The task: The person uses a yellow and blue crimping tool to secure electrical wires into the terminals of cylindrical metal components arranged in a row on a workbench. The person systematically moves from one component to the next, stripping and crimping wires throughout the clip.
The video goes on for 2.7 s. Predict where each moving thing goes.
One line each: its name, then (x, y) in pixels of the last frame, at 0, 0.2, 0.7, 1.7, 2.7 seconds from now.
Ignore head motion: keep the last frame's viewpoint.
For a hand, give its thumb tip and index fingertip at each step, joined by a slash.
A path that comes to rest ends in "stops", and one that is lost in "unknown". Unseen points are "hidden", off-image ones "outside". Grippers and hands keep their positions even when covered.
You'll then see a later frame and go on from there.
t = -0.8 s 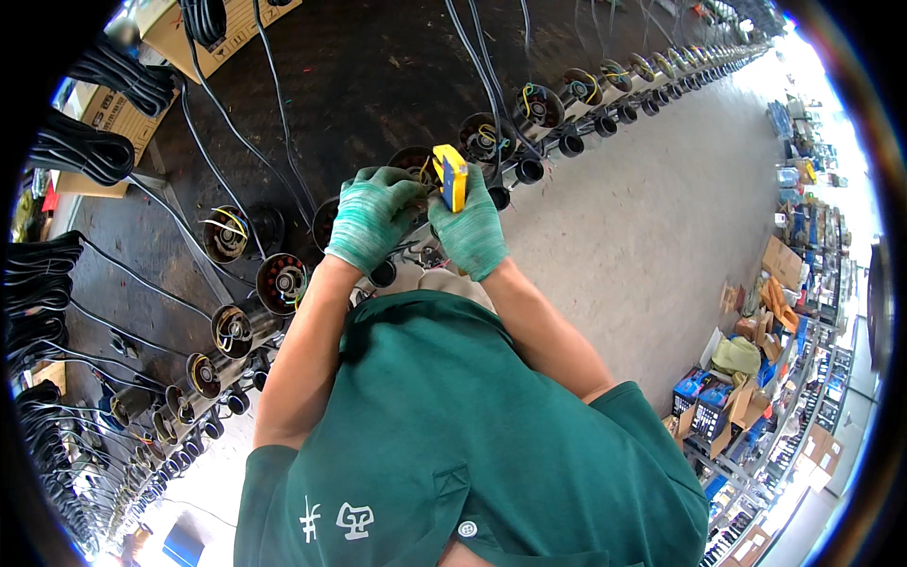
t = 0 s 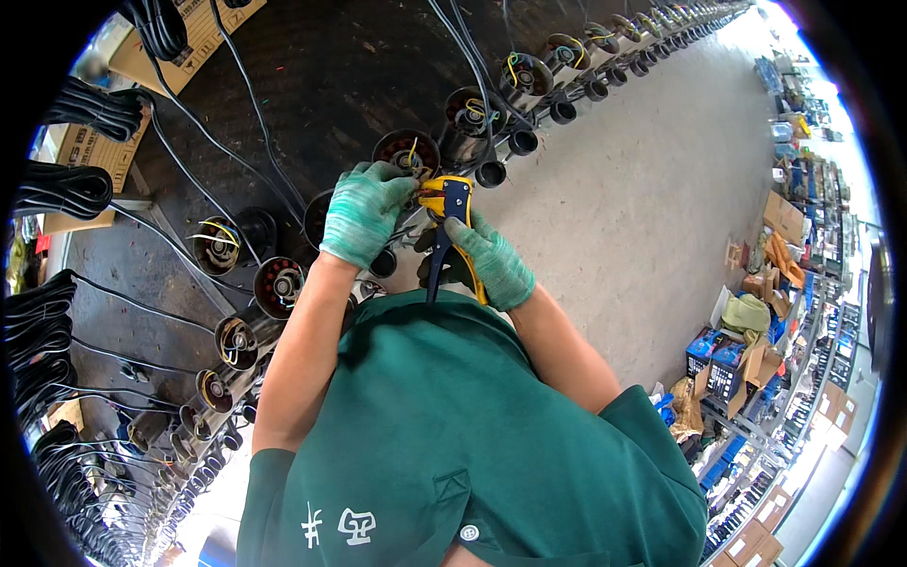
yellow and blue wire stripping/crimping tool: (452, 213) (453, 211) (451, 209) (553, 187) (558, 119)
left hand: (403, 196)/(411, 183) (403, 196)/(410, 183) (405, 195)/(412, 183) (424, 154)/(430, 127) (488, 132)/(492, 112)
right hand: (454, 219)/(435, 215) (451, 217)/(437, 211) (447, 214)/(438, 200) (543, 198)/(539, 171) (560, 135)/(542, 111)

